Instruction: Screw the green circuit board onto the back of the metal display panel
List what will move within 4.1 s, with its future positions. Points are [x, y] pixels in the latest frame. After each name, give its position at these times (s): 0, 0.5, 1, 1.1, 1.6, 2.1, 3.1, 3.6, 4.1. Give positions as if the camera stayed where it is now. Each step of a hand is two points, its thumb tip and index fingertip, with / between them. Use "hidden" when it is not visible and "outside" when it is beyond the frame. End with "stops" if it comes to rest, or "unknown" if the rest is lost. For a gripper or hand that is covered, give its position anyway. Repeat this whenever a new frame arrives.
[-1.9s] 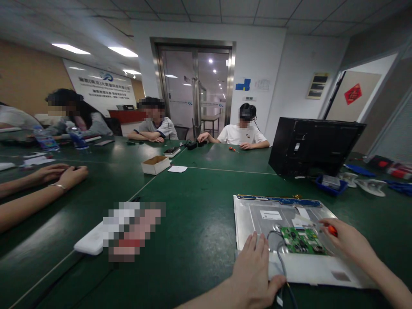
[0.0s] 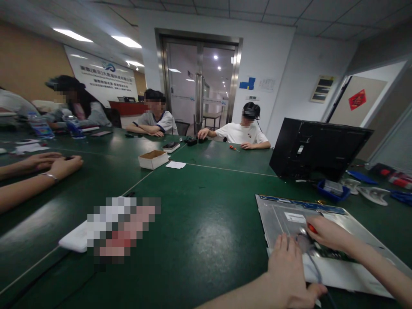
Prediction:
metal display panel: [322, 243] [320, 241] [325, 240] [327, 240] [329, 241] [336, 241] hidden hidden [382, 241]
orange-handled screwdriver: [312, 228] [310, 226] [330, 237] [340, 244] [345, 248] hidden hidden hidden hidden
left hand: [333, 292]/[298, 242] [332, 292]/[299, 242] [331, 285]/[302, 241] [334, 283]/[306, 239] [337, 279]/[308, 238] [298, 227]/[291, 219] [291, 305]/[291, 296] outside/[286, 308] outside
right hand: [308, 227]/[309, 233] [308, 229]/[311, 234] [318, 238]/[319, 237] [326, 246]/[330, 247] [331, 244]/[330, 248] [300, 234]/[301, 241] unknown

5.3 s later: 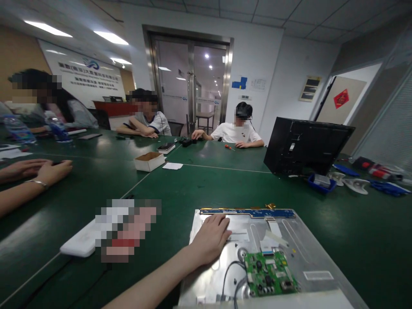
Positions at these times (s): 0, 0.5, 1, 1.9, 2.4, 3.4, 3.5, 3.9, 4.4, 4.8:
metal display panel: [261, 262] [214, 258] [212, 250] stops
orange-handled screwdriver: hidden [293, 290] [277, 265] [255, 236] [254, 235] [257, 237] [258, 238] [256, 238] [233, 232] [209, 228]
left hand: [229, 231]/[230, 228] [194, 224]/[200, 217] unknown

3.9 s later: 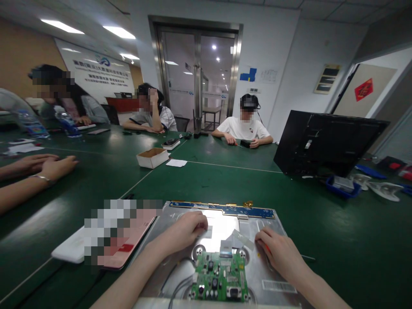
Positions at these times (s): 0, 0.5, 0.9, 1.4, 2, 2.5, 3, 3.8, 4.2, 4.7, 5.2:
metal display panel: [216, 257] [216, 257] [216, 257] [216, 257] [216, 257] [216, 257] [216, 257] [216, 257] [216, 257] [216, 267] [222, 255]
green circuit board: [220, 276] [220, 276] [220, 276] [220, 276] [217, 276] [217, 275] [216, 275] [215, 244] [213, 273] [219, 258] [219, 258]
orange-handled screwdriver: [266, 249] [239, 241] [213, 233] [241, 240] [253, 274] [250, 278] [254, 282] [257, 254] [287, 276] [330, 308] [328, 283]
left hand: [200, 229]/[205, 234] [194, 232]/[202, 237] [193, 232]/[199, 234] [191, 234]/[199, 232] [185, 237]/[196, 225] [196, 228]/[201, 228] [187, 251]/[195, 243] [197, 248]/[197, 256] [191, 265]/[199, 264] [181, 306]/[192, 248] [205, 256]/[203, 239]
right hand: [264, 242]/[257, 244] [236, 235]/[229, 238] [214, 236]/[207, 235] [234, 239]/[226, 234] outside/[232, 242] outside/[226, 244] [240, 304]/[227, 257] [235, 249]/[237, 256] [243, 308]/[239, 293] [264, 292]/[259, 266] [268, 266]/[260, 254]

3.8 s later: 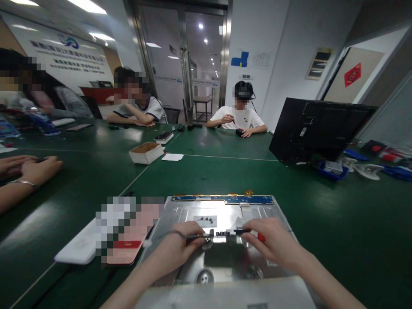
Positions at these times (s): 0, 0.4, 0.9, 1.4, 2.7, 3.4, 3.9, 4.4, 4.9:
metal display panel: [221, 253] [221, 253] [223, 251] [227, 242] [227, 238] stops
green circuit board: [225, 233] [227, 259] [232, 246] stops
orange-handled screwdriver: [261, 237] [288, 252] [324, 273] [322, 254] [266, 224] stops
small black screw: hidden hidden hidden hidden hidden hidden [210, 211] [215, 223] [215, 225]
left hand: [204, 238]/[205, 245] [200, 253]/[207, 251] [194, 289]/[199, 238] [212, 244]/[208, 229] [207, 211]/[209, 213] [206, 211]/[208, 214] [209, 215]/[208, 217] [212, 223]/[213, 223] [215, 221]/[216, 224]
right hand: [241, 235]/[243, 240] [250, 283]/[246, 271] [268, 267]/[261, 246] [270, 245]/[262, 236] [262, 200]/[263, 211] stops

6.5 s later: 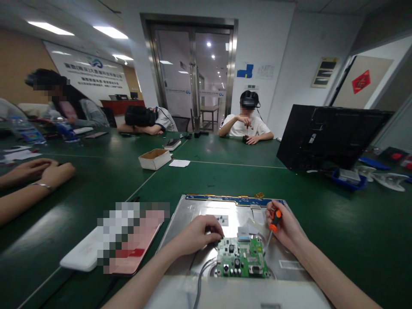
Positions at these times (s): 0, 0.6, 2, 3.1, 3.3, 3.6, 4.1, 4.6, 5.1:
orange-handled screwdriver: [274, 226] [258, 211] [228, 204] [226, 209] stops
right hand: [269, 200]/[270, 208] [264, 211]/[266, 202] [224, 208]/[222, 196] [222, 218]/[219, 205] [223, 217]/[218, 204] [222, 218]/[216, 205] [219, 218]/[215, 208] [225, 220]/[214, 203] [226, 219]/[215, 201]

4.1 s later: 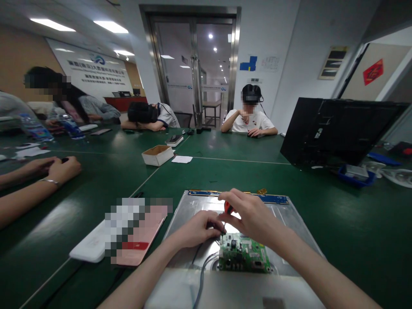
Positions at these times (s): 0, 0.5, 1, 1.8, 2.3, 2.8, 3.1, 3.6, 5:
orange-handled screwdriver: [228, 209] [228, 211] [229, 209] [229, 208] [231, 210] [231, 216] [232, 214] stops
right hand: [221, 216]/[217, 205] [227, 217]/[216, 200] [228, 217]/[217, 198] [225, 214]/[220, 202] [232, 218]/[220, 202] [232, 223]/[217, 210] [225, 221]/[227, 215] [224, 220]/[229, 214] [233, 220]/[226, 212]

